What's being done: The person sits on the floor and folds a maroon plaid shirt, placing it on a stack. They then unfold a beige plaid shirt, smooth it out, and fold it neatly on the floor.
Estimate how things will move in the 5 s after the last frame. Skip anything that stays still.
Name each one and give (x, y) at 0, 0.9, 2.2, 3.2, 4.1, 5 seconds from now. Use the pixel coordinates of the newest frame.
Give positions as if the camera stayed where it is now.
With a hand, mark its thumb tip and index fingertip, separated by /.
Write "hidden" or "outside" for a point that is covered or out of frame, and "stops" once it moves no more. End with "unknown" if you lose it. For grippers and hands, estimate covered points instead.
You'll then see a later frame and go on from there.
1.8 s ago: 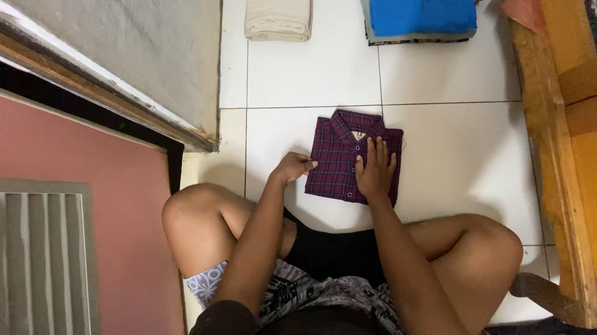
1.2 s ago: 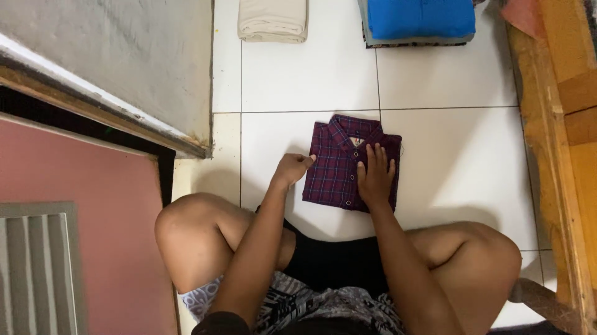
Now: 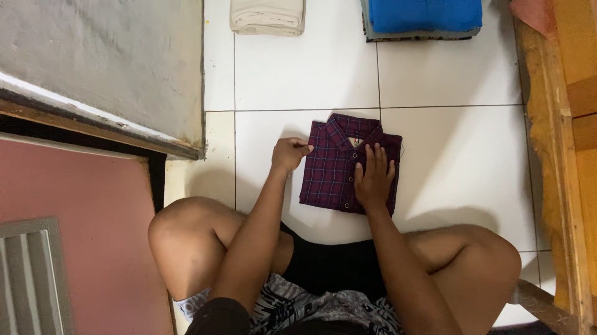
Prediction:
left hand: (312, 148)/(309, 145) (313, 148)/(308, 155) (311, 189)/(304, 186) (309, 193)/(299, 186) (313, 157)/(316, 141) (327, 164)/(328, 144)
right hand: (359, 164)/(367, 145) (359, 163)/(367, 145) (359, 166)/(368, 147) (359, 167)/(368, 149) (430, 178)/(438, 164) (374, 171)/(384, 152)

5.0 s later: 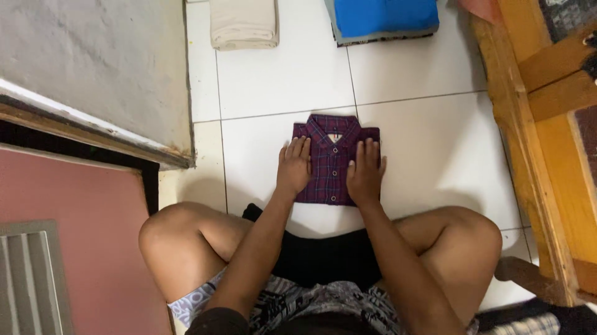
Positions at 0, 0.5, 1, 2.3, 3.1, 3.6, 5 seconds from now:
left hand: (309, 158)/(308, 140) (293, 130)/(292, 124) (298, 124)/(299, 130) (296, 125)/(299, 128) (303, 120)/(292, 132) (297, 135)/(293, 139) (298, 161)/(292, 162)
right hand: (353, 161)/(360, 141) (343, 146)/(354, 128) stops

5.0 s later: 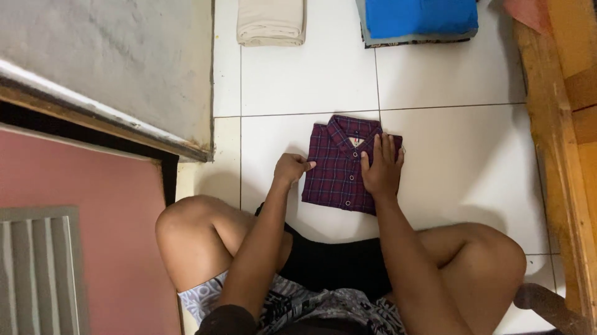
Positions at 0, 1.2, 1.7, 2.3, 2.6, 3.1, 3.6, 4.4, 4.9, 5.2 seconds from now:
left hand: (315, 164)/(309, 165) (311, 184)/(304, 185) (308, 146)/(316, 158) (321, 143)/(311, 157) (310, 139)/(312, 156) (307, 134)/(306, 140) (337, 147)/(328, 125) (326, 146)/(319, 126) (342, 168)/(336, 147) (323, 157)/(314, 137)
right hand: (364, 153)/(377, 136) (364, 153)/(377, 136) (363, 152)/(376, 135) (363, 150)/(377, 134) (363, 150)/(376, 133) (363, 150)/(377, 133) (364, 150)/(380, 131) (368, 148)/(387, 134) (361, 169)/(377, 151) (381, 161)/(399, 147)

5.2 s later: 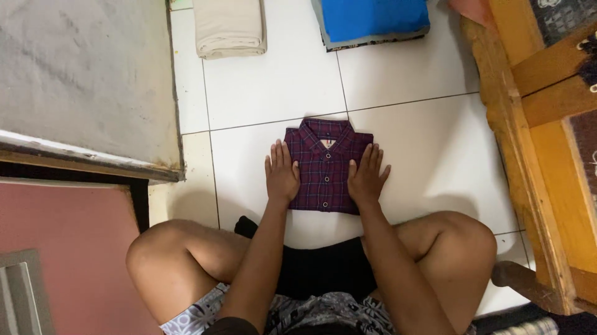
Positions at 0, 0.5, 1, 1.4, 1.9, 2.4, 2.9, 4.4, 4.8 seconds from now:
maroon plaid shirt: (326, 168) (327, 168) (328, 169) (325, 175) (323, 176) (338, 198) (351, 206) (329, 89) (319, 38)
left hand: (296, 163)/(285, 144) (296, 155)/(283, 153) (298, 158)/(290, 155) (305, 165)/(295, 163) (298, 166)/(283, 152) (295, 196)/(285, 176) (306, 216)/(282, 187) (276, 78)/(281, 48) (272, 28)/outside
right hand: (353, 160)/(369, 145) (375, 155)/(376, 155) (359, 170)/(374, 165) (356, 174)/(371, 166) (356, 173)/(361, 170) (386, 198)/(386, 181) (409, 204)/(422, 172) (374, 93)/(397, 47) (363, 25)/outside

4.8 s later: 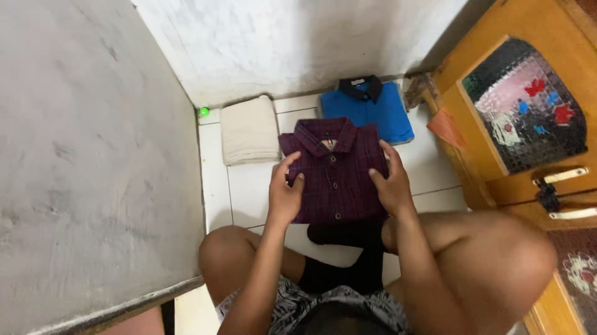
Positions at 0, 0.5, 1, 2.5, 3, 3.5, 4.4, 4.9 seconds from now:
maroon plaid shirt: (335, 173) (353, 160) (378, 118) (367, 109) stops
left hand: (302, 175)/(298, 151) (324, 167)/(318, 148) (353, 122)/(350, 103) (363, 124)/(356, 107) (340, 158)/(331, 144) (340, 188)/(340, 170) (371, 227)/(375, 208) (346, 255)/(356, 241)
right hand: (371, 170)/(380, 140) (391, 153)/(396, 123) (411, 113)/(419, 91) (389, 115)/(396, 92) (389, 130)/(390, 115) (383, 174)/(376, 169) (396, 211)/(388, 206) (375, 224)/(366, 220)

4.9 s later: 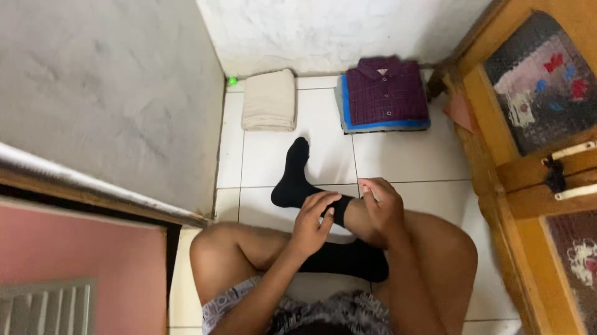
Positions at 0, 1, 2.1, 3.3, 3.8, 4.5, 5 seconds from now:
left hand: (330, 208)/(341, 195) (323, 253)/(334, 240) (333, 326)/(346, 316) outside outside outside outside
right hand: (366, 189)/(358, 183) (364, 238)/(353, 229) (371, 317)/(358, 307) outside outside outside outside

